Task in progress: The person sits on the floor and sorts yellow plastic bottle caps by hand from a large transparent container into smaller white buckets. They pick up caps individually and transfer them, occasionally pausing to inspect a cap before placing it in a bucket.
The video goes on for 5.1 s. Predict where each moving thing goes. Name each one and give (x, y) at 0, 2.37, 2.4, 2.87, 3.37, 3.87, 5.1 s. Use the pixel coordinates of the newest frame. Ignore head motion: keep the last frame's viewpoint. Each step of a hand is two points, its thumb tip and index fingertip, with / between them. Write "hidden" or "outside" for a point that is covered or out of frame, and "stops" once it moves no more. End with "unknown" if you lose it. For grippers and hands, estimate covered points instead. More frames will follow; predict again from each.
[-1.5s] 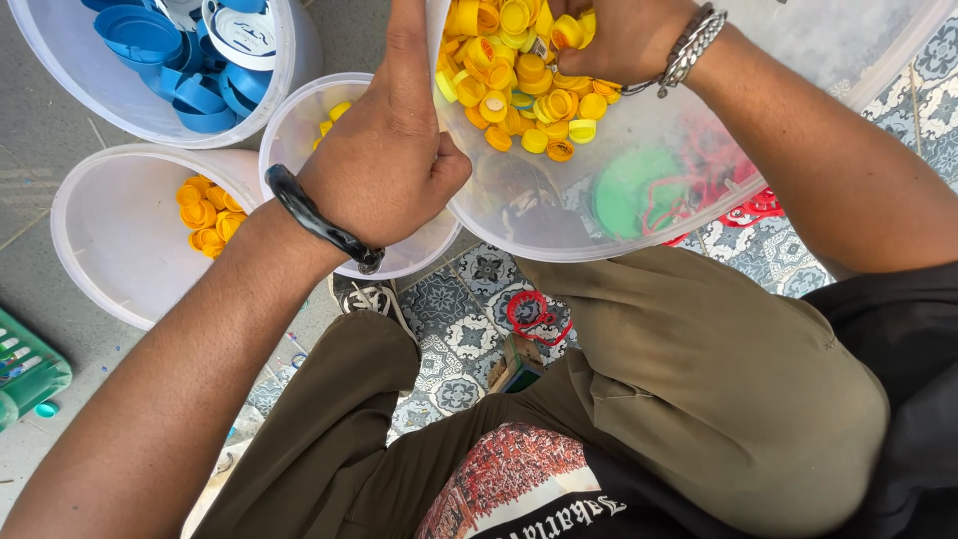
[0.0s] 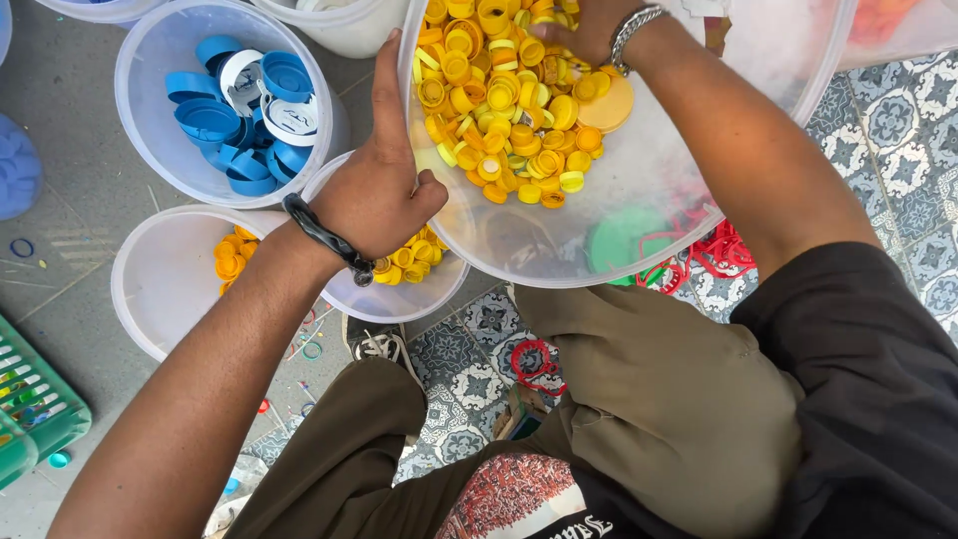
large transparent plastic container: (626, 97) (579, 93) (570, 98) (562, 79) (519, 174) (459, 141) (547, 89)
left hand: (427, 181)/(379, 41) (468, 249)/(412, 218) (467, 248)/(409, 220) (471, 246)/(407, 219) (510, 190)/(436, 172) (484, 197)/(423, 177) (465, 249)/(403, 224)

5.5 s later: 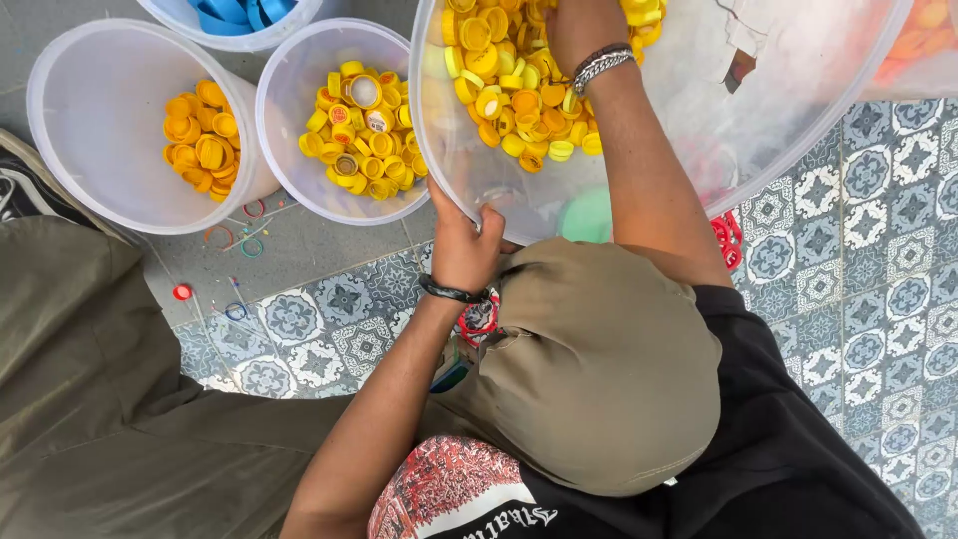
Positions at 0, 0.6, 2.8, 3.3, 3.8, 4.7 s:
large transparent plastic container: (651, 82) (654, 68) (653, 109) (621, 93) (644, 88) (664, 21)
left hand: (490, 213)/(440, 159) (488, 211)/(444, 159) (498, 217)/(458, 148) (497, 217)/(447, 152) (497, 216)/(456, 152) (521, 191)/(462, 146)

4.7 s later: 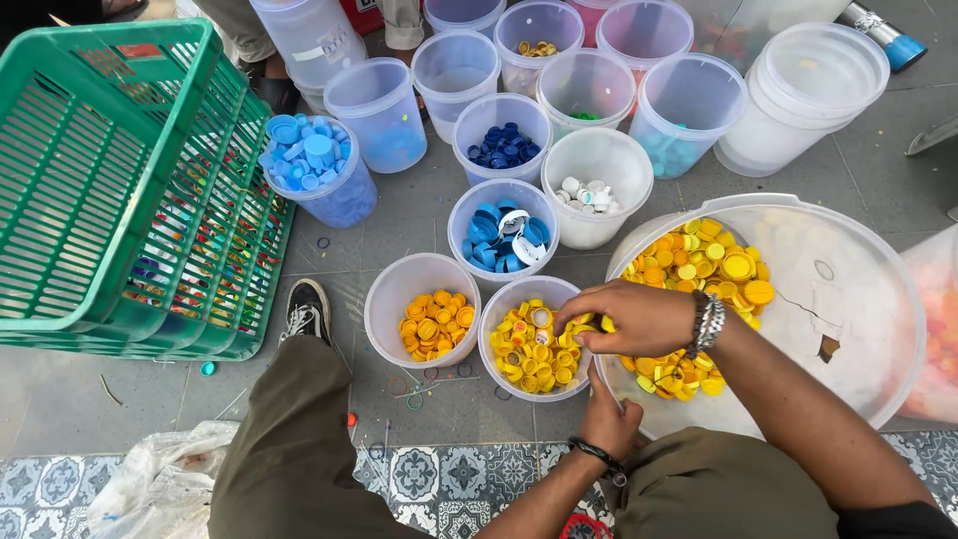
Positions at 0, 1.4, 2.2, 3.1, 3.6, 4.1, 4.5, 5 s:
large transparent plastic container: (760, 322) (743, 307) (761, 318) (752, 341) (764, 341) (772, 335) (759, 327) (763, 343)
yellow cap with white printed label: hidden hidden hidden (631, 272) (631, 272) (669, 263) (526, 324) hidden
wide orange cap: hidden hidden hidden hidden hidden hidden (687, 300) (715, 311)
right hand: (585, 342)/(565, 328) (683, 284)/(720, 262) (682, 293)/(666, 278) (707, 291)/(703, 275) (660, 296)/(659, 274) (662, 276)/(678, 260) (581, 325)/(563, 289) (723, 315)/(738, 298)

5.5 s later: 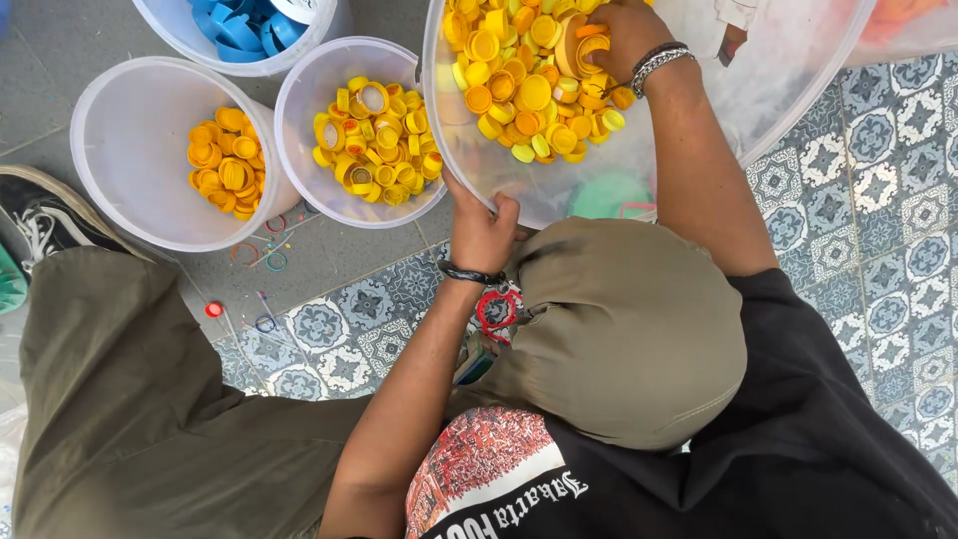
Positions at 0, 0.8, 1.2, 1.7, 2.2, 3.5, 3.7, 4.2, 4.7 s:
large transparent plastic container: (644, 78) (633, 55) (637, 46) (646, 60) (643, 41) (648, 76) (651, 74) (642, 69) (632, 45)
wide orange cap: (593, 40) (378, 176) (387, 169) hidden hidden hidden hidden hidden hidden
wide golden yellow cap: hidden hidden hidden hidden (568, 129) (342, 182) stops
pale yellow cap: hidden hidden hidden hidden hidden (538, 54) (523, 61) (502, 76) (477, 72)
right hand: (593, 61)/(593, 21) (432, 172)/(396, 142) (435, 158)/(401, 126) (572, 58)/(579, 29) (568, 80)/(553, 71) (535, 52)/(541, 66) (517, 66)/(520, 64) (489, 90)/(490, 69) (501, 79)/(488, 60)

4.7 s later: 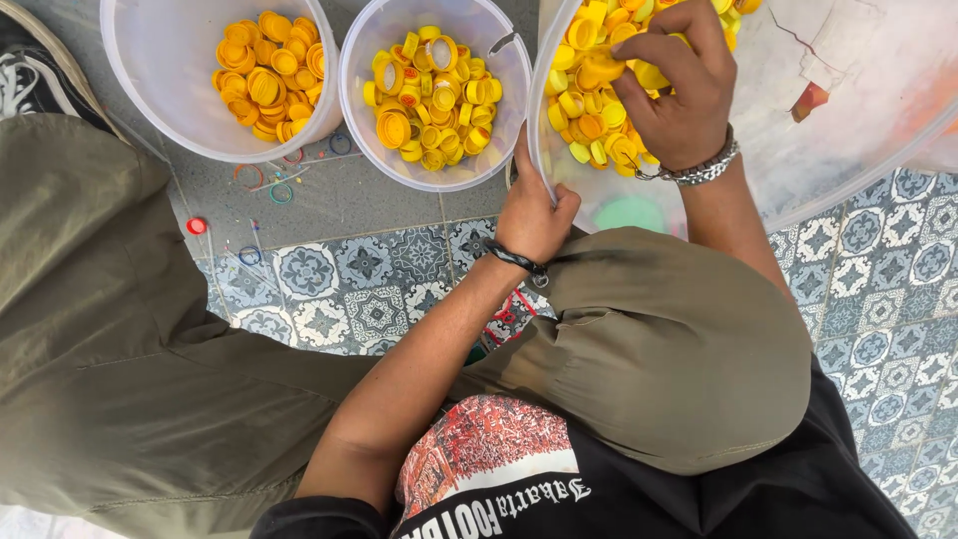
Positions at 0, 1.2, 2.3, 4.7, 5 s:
large transparent plastic container: (745, 90) (675, 94) (709, 132) (731, 105) (753, 94)
left hand: (563, 188)/(516, 118) (564, 190)/(515, 111) (550, 197)/(506, 137) (543, 206)/(511, 150) (549, 203)/(511, 143)

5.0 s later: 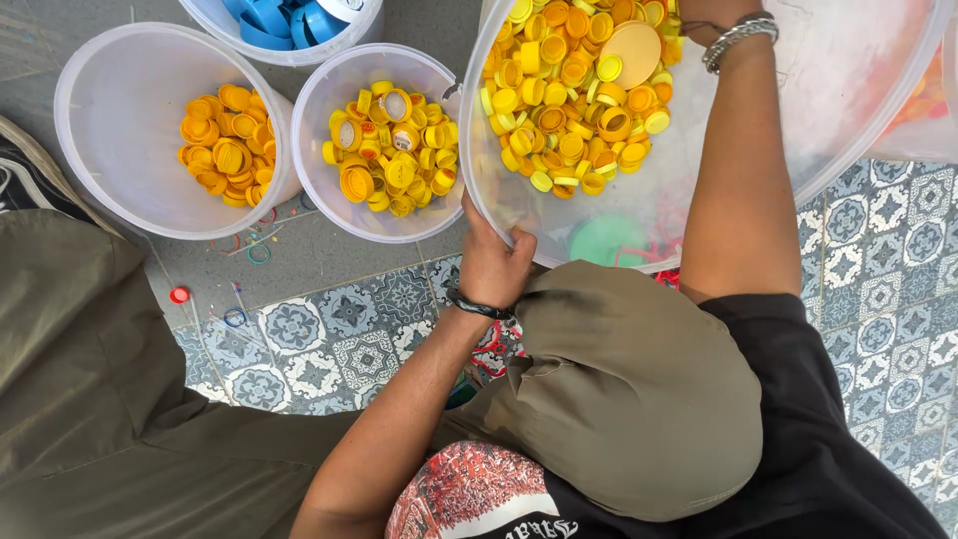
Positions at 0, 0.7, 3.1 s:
large transparent plastic container: (696, 102) (664, 94) (679, 133)
left hand: (517, 233)/(470, 180) (537, 216)/(476, 152) (518, 239)/(481, 177)

